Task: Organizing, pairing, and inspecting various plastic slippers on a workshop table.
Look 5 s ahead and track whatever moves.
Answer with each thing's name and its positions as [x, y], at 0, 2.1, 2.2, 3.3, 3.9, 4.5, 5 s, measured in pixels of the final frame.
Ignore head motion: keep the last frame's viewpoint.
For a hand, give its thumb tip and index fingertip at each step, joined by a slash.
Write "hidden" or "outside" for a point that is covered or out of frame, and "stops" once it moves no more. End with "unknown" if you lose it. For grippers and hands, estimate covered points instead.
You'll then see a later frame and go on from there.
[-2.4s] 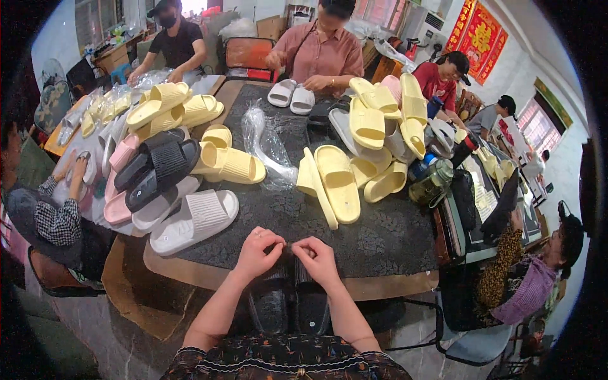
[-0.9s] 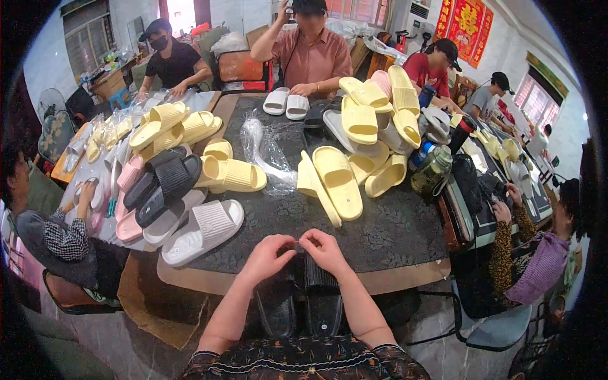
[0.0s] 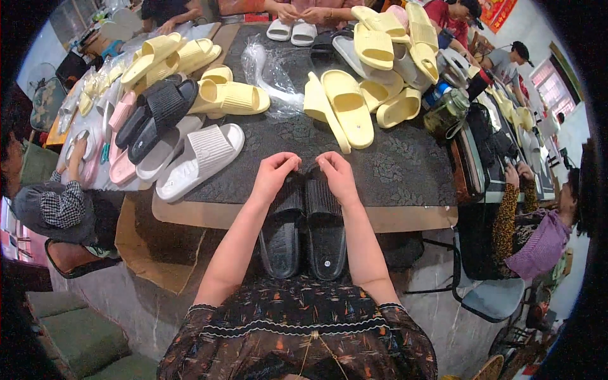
left hand: [296, 158]/[299, 160] [297, 182]/[291, 167] [298, 183]/[293, 171] [299, 159]/[300, 157] [298, 164]/[298, 163] stops

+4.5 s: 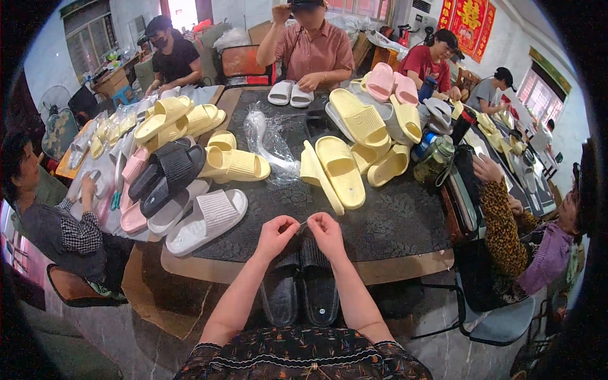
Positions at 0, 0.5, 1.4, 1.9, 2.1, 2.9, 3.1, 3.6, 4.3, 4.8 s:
left hand: [297, 225]/[297, 224] [298, 226]/[297, 225] [294, 227]/[293, 226] [297, 230]/[295, 229] [296, 230]/[295, 229] [300, 230]/[298, 212] [238, 345]/[315, 291] [254, 376]/[342, 322] [302, 223]/[303, 222] [304, 221]/[303, 220]

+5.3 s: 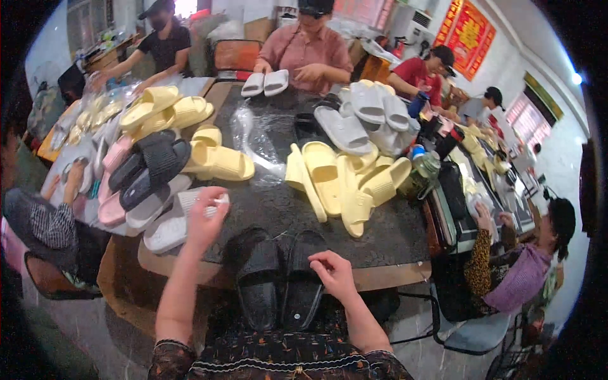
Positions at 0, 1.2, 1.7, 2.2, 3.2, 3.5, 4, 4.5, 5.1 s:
pair of black slippers: [280, 280] [283, 275] [322, 272] [402, 251] [409, 252] stops
pair of black slippers: [150, 168] [169, 157] [240, 226] [270, 233] [276, 253] [276, 253] [276, 253] [269, 251] [271, 258]
left hand: [226, 205]/[225, 193] [149, 163]/[150, 137] [213, 242]/[220, 218] [253, 243]/[255, 222] [21, 154]/[65, 40] unknown
right hand: [315, 263]/[315, 257] [286, 290]/[304, 286] [331, 287]/[345, 290] [406, 249]/[413, 250] unknown

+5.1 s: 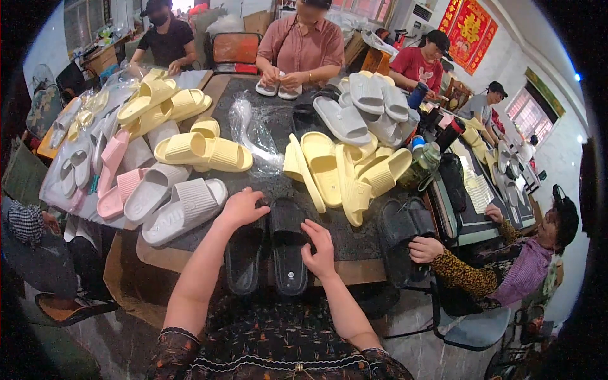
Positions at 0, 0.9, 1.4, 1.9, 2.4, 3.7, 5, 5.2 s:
left hand: [267, 210]/[263, 196] [275, 192]/[274, 189] [273, 196]/[270, 193] [269, 187]/[270, 186] [272, 192]/[271, 191] [276, 194]/[278, 196] [269, 193]/[269, 195] [271, 190]/[272, 191]
right hand: [309, 244]/[306, 225] [313, 179]/[312, 173] [287, 193]/[288, 194] [284, 192]/[286, 193] [281, 198]/[283, 197] [282, 195]/[282, 196] [345, 245]/[292, 256] [280, 197]/[284, 185]

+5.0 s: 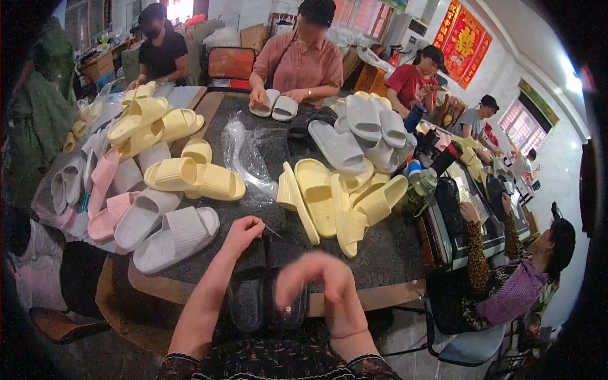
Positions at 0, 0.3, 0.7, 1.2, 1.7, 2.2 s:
pair of black slippers: [266, 287] [266, 287] [266, 287] [268, 299] [290, 299] [377, 283]
left hand: [264, 226]/[263, 228] [266, 223]/[266, 223] [272, 219]/[271, 219] [265, 213]/[265, 213] [164, 224]/[151, 199] [166, 220]/[166, 193]
right hand: [341, 296]/[288, 301] [274, 232]/[279, 219] [284, 225]/[285, 223] [261, 276]/[284, 275] [293, 302]/[305, 303] [377, 279]/[385, 286]

